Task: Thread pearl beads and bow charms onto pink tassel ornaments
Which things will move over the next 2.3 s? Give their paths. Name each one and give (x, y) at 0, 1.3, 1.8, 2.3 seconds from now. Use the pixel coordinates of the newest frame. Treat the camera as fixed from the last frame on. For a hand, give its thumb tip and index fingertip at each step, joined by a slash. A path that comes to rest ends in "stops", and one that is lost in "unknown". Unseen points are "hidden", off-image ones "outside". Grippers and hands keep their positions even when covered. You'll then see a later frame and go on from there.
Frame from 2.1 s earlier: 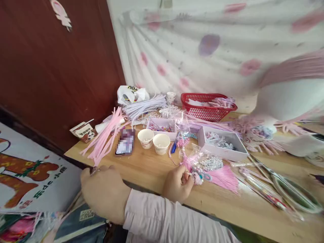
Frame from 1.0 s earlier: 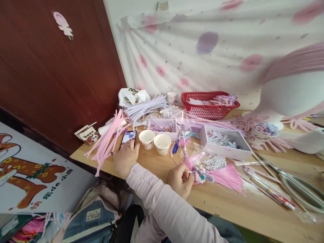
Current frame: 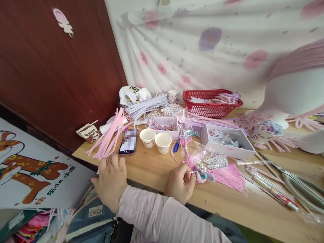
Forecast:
left hand: (193, 177)/(186, 181) (191, 171)/(184, 177) (188, 167)/(178, 174) (187, 161)/(175, 171)
right hand: (87, 178)/(103, 161) (125, 210)/(129, 201) unknown

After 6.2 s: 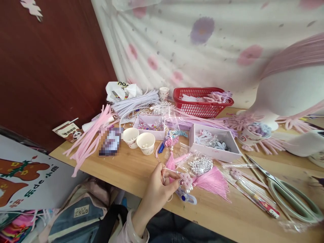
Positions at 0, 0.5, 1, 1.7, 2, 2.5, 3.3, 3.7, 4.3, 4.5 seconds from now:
pink tassel ornament with cord, pearls and bow charms: (188, 189) (188, 189) (204, 196) (205, 188) (207, 190) (210, 185) (216, 196) (212, 189) (206, 179) (204, 179)
left hand: (182, 179)/(168, 178) (182, 181)/(169, 178) (199, 193)/(184, 184) (195, 146)/(188, 152) (198, 145)/(193, 150) (207, 139)/(203, 145) (205, 121)/(198, 125) (196, 127)/(193, 139) (201, 141)/(191, 155) (185, 131)/(180, 144)

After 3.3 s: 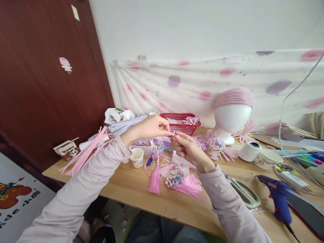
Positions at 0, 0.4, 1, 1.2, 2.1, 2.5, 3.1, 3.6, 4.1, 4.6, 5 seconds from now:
pink tassel ornament with cord, pearls and bow charms: (177, 178) (178, 178) (177, 174) (176, 175) (179, 175) (189, 180) (193, 180) (194, 181) (189, 183) (188, 184) (186, 180)
left hand: (170, 135)/(168, 137) (168, 140)/(167, 147) (174, 149)/(167, 160) (163, 143)/(161, 153) (136, 125)/(138, 125) (161, 170)/(167, 167) (168, 169)/(171, 168) (174, 180)/(182, 176) (168, 170)/(175, 174) (169, 173)/(173, 173) (164, 160)/(170, 162)
right hand: (172, 135)/(176, 140) (173, 144)/(174, 148) (176, 153)/(177, 158) (178, 151)/(180, 155) (213, 143)/(214, 146) (262, 147)/(262, 152) (214, 141)/(213, 146) (221, 139)/(219, 146) (214, 143)/(217, 145) (207, 146)/(210, 146) (194, 149)/(196, 152)

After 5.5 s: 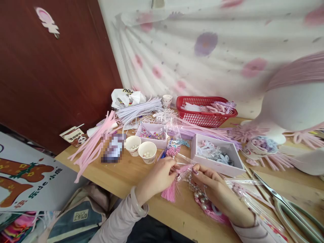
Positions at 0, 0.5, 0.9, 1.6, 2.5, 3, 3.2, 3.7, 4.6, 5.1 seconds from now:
pink tassel ornament with cord, pearls and bow charms: (209, 206) (222, 203) (222, 201) (223, 202) (223, 198) (230, 195) (229, 196) (228, 198) (225, 196) (222, 188)
left hand: (175, 173)/(181, 173) (176, 164)/(179, 165) (176, 157)/(180, 158) (224, 192)/(233, 191) (230, 190)/(225, 187) (236, 173)/(233, 174) (247, 165)/(242, 172) (234, 111)/(232, 128) (157, 112)/(160, 120) (169, 147)/(171, 135)
right hand: (194, 171)/(193, 175) (249, 140)/(255, 151) (258, 134)/(268, 145) (264, 123)/(278, 133) (273, 127)/(285, 134) (273, 111)/(281, 125) (264, 118)/(262, 125) (246, 126)/(212, 143) (232, 166)/(231, 179) (237, 161)/(236, 174)

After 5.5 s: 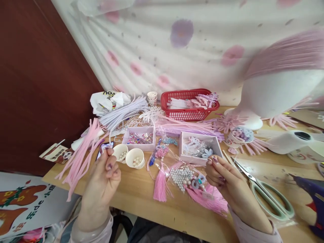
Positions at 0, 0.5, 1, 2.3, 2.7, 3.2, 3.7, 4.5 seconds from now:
pink tassel ornament with cord, pearls and bow charms: (199, 184) (195, 181) (208, 180) (195, 195) (192, 193) (191, 191) (188, 189) (188, 188)
left hand: (108, 155)/(111, 152) (157, 170)/(155, 173) (189, 140)/(195, 137) (183, 193)/(180, 201) (181, 183)/(178, 196) (178, 179)/(175, 195) (172, 173)/(172, 191) (171, 177)/(176, 180)
right hand: (211, 158)/(216, 171) (230, 160)/(232, 171) (244, 166)/(241, 175) (186, 198)/(182, 191) (185, 188)/(185, 191) (181, 183)/(181, 188) (177, 181)/(179, 185) (178, 179)/(179, 183)

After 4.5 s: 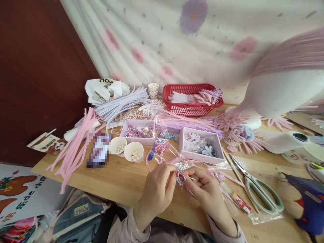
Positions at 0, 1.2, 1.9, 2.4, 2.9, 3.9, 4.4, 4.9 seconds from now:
pink tassel ornament with cord, pearls and bow charms: (189, 185) (197, 181) (195, 183) (195, 183) (193, 180) (203, 184) (209, 175) (209, 175)
small white pearl bead: hidden hidden hidden hidden hidden (184, 174) (190, 175) (192, 176)
left hand: (172, 173)/(178, 176) (160, 166)/(166, 157) (164, 159)/(168, 153) (165, 163)/(168, 156) unknown
right hand: (179, 176)/(179, 179) (201, 183)/(201, 185) (195, 180)/(197, 179) (197, 174)/(196, 177) (194, 167)/(193, 169) (201, 178)/(197, 182) (195, 182)/(194, 181) (197, 181)/(194, 182)

